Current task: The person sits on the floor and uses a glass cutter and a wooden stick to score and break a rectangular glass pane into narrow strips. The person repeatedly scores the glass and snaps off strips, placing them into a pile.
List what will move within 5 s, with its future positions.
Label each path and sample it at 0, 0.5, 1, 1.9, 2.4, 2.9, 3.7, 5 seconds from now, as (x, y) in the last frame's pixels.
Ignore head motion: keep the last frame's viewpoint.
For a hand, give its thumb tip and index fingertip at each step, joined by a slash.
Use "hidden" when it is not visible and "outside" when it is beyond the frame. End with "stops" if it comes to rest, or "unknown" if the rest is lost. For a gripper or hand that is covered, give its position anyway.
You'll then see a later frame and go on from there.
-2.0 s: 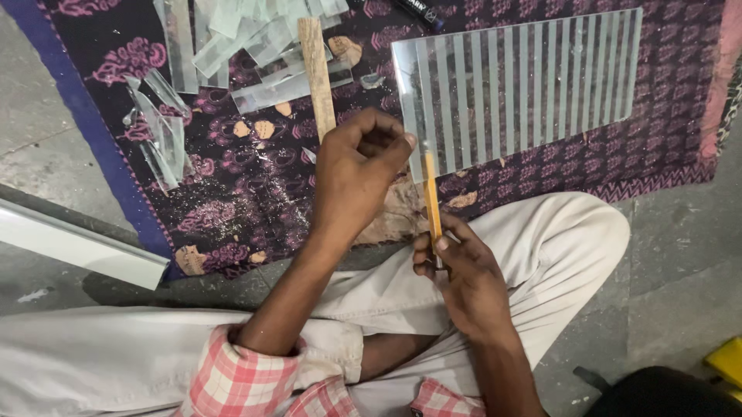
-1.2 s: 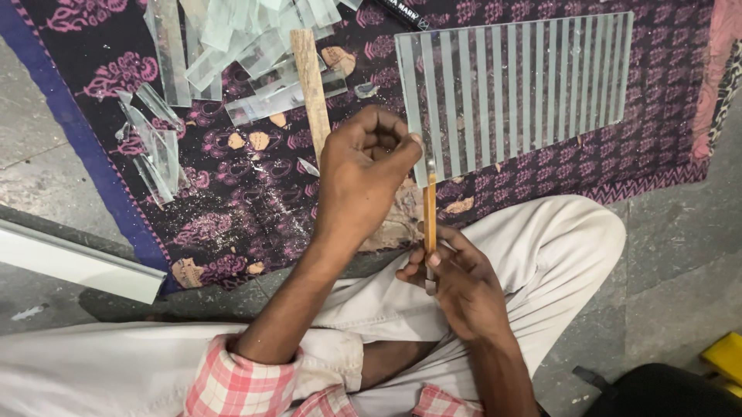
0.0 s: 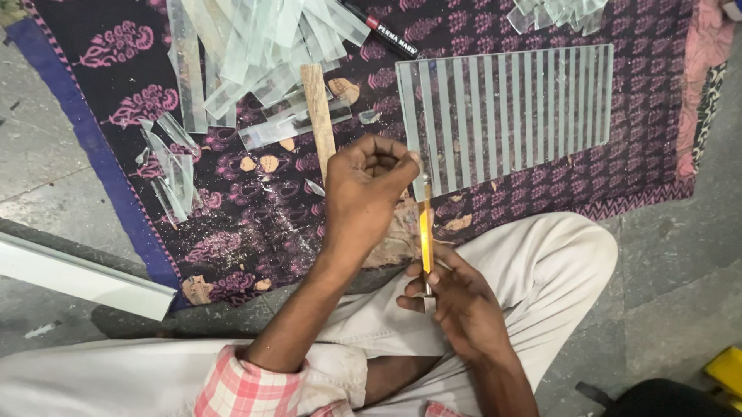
striped glass pane: (507, 116) (502, 117) (504, 113) (506, 118) (490, 153) stops
yellow glass cutter: (425, 241) (420, 175) (412, 174) (421, 172) (389, 239) (396, 216) hidden (687, 128)
flat wooden stick: (320, 125) (320, 125) (320, 125) (320, 125) (320, 125) (320, 125) (555, 300) (271, 292)
narrow glass strip: hidden hidden hidden hidden (407, 102) (296, 7) outside outside
left hand: (415, 166)/(410, 160) (412, 164)/(408, 160) (415, 161)/(409, 157) (416, 164)/(410, 164) (403, 144)/(400, 139) (295, 69)/(279, 63) (563, 310)/(534, 291) (269, 259)/(269, 245)
right hand: (433, 278)/(419, 245) (431, 224)/(419, 206) (425, 227)/(418, 210) (427, 229)/(416, 213) (407, 278)/(397, 259) (415, 269)/(404, 254) (617, 200)/(624, 186) (698, 173)/(704, 150)

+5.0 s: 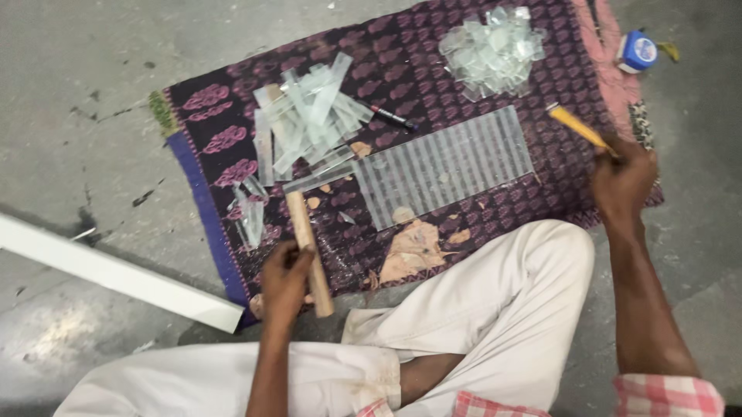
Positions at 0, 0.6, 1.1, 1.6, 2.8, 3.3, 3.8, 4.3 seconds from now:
yellow glass cutter: (582, 130) (498, 147) (488, 144) (484, 138) (491, 148) (453, 190) (419, 201) (406, 202)
flat wooden stick: (310, 253) (362, 210) (368, 191) (367, 180) (370, 201) stops
left hand: (310, 251)/(311, 247) (370, 226)/(348, 206) (375, 213)/(352, 192) (396, 236)/(363, 168) (386, 230)/(358, 170) (383, 229)/(353, 179) (385, 232)/(354, 178) (387, 228)/(354, 173)
right hand: (606, 156)/(600, 140) (508, 172)/(506, 161) (498, 169)/(495, 158) (493, 163)/(490, 153) (496, 167)/(494, 158) (431, 190)/(440, 187) (384, 195)/(398, 189) (379, 193)/(373, 180)

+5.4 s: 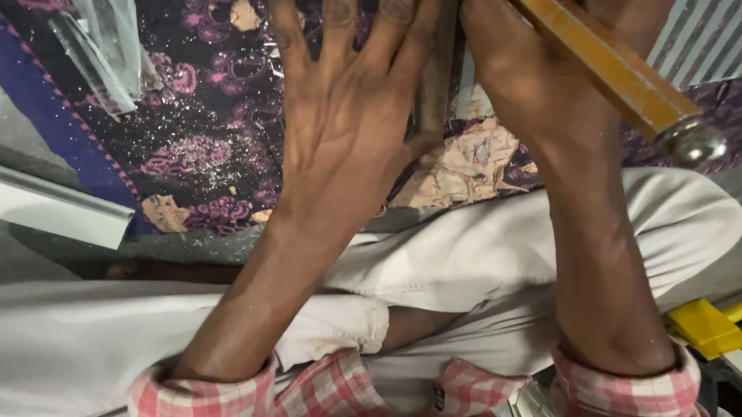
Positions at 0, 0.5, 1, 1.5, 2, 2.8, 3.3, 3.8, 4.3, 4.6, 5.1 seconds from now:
striped glass pane: (684, 41) (684, 41) (684, 41) (684, 41) (684, 41) (684, 41) outside outside outside (735, 25) (702, 24)
yellow glass cutter: (603, 60) (557, 156) (493, 225) (543, 223) (583, 226) (443, 227) (437, 202) (454, 189) (455, 189) (458, 190) (458, 203)
flat wooden stick: (436, 70) (456, 80) (463, 100) (460, 78) (474, 46) (401, 2) outside stops
left hand: (432, 145)/outside (419, 125)/(437, 3) (426, 150)/outside (409, 171)/outside (473, 178)/(481, 155) (464, 64)/(390, 5) (471, 28)/(438, 25) (502, 55)/(476, 52) (522, 49)/(496, 56) (525, 52)/(502, 55) (527, 48)/(504, 51)
right hand: (496, 8)/(486, 14) (508, 63)/(510, 64) (455, 172)/(462, 159) (494, 189)/(501, 161) (513, 193)/(519, 173) (463, 261)/(437, 239) (461, 242)/(435, 226) (466, 244)/(443, 212) (465, 244)/(440, 209) (468, 247)/(443, 209) (469, 257)/(440, 218)

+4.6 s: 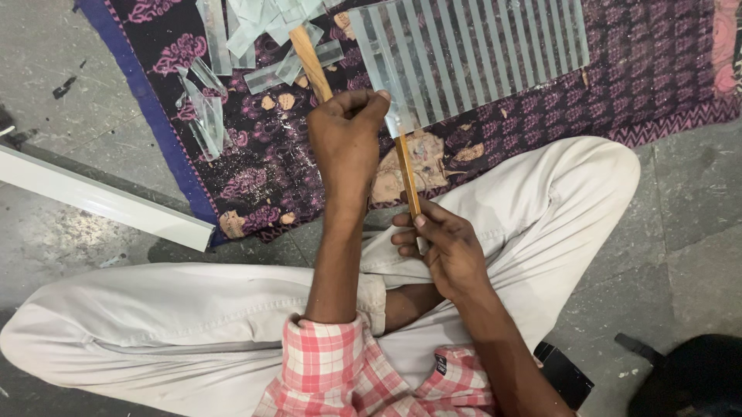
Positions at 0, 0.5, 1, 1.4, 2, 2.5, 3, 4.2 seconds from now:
yellow glass cutter: (409, 183) (411, 191) (402, 145) (395, 124) (364, 202) (380, 190) (500, 119) (481, 56)
flat wooden stick: (312, 67) (312, 67) (312, 67) (312, 67) (312, 67) (312, 67) (328, 123) (386, 64)
narrow glass strip: hidden hidden hidden hidden (374, 58) outside outside hidden
left hand: (381, 96)/(382, 100) (381, 94)/(382, 98) (383, 98)/(383, 98) (383, 102)/(385, 103) (378, 87)/(377, 90) (324, 20)/(299, 29) (349, 140)/(324, 139) (366, 95)/(341, 70)
right hand: (422, 218)/(407, 199) (422, 224)/(406, 206) (415, 188)/(403, 165) (402, 180)/(391, 153) (373, 223)/(365, 209) (390, 241)/(377, 223) (469, 202)/(469, 168) (474, 119)/(469, 88)

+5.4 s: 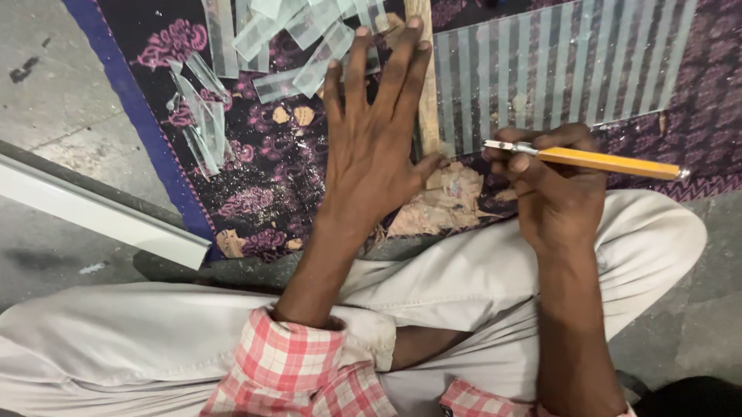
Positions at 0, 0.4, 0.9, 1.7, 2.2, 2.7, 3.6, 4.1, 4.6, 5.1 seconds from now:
yellow glass cutter: (591, 160) (584, 148) (577, 153) (531, 133) (489, 115) (501, 98) (503, 116) (489, 119) (473, 68) (487, 177)
flat wooden stick: (427, 87) (424, 102) (419, 108) (406, 108) (406, 98) (409, 101) (416, 103) (404, 116) (402, 126) (401, 135)
left hand: (441, 160)/(418, 46) (443, 159)/(412, 51) (439, 157)/(408, 50) (442, 163)/(406, 52) (442, 162)/(404, 50) (443, 163)/(404, 54) (444, 168)/(413, 59) (439, 154)/(415, 65) (415, 131)/(405, 55) (436, 151)/(403, 60)
right hand: (518, 161)/(541, 145) (532, 144)/(530, 127) (533, 144)/(519, 120) (463, 98)/(477, 77) (438, 71)/(447, 53) (442, 67)/(441, 54) (452, 75)/(455, 65) (443, 79)/(446, 71) (428, 82)/(430, 77) (439, 137)/(440, 138)

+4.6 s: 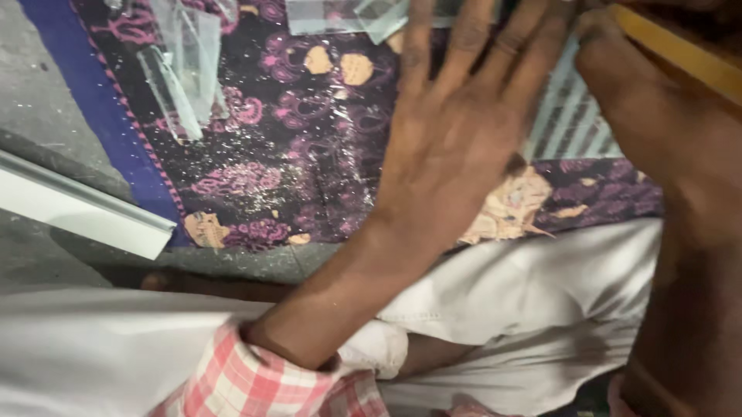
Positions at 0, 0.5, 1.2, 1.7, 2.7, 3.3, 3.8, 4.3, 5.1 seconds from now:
striped glass pane: (574, 116) (574, 116) (574, 116) (574, 116) (574, 116) outside outside outside outside
yellow glass cutter: (678, 52) (617, 207) (567, 262) (567, 296) (495, 258) (540, 233) (539, 228) (543, 225) (565, 179)
flat wooden stick: (540, 114) (532, 125) (545, 108) (536, 74) outside outside stops
left hand: (502, 116)/(553, 2) (515, 148)/(548, 9) (514, 171)/(556, 7) (445, 157)/(517, 40) (529, 104)/(506, 101) (646, 126)/(606, 130) (644, 121)/(604, 129) (640, 120)/(608, 127) (661, 120)/(626, 132)
right hand: (581, 55)/(585, 48) (560, 137)/(558, 139) (533, 195)/(537, 192) (529, 245)/(541, 227) (496, 287)/(469, 260) (533, 285)/(518, 239) (537, 273)/(525, 218) (542, 271)/(529, 217) (559, 241)/(538, 201)

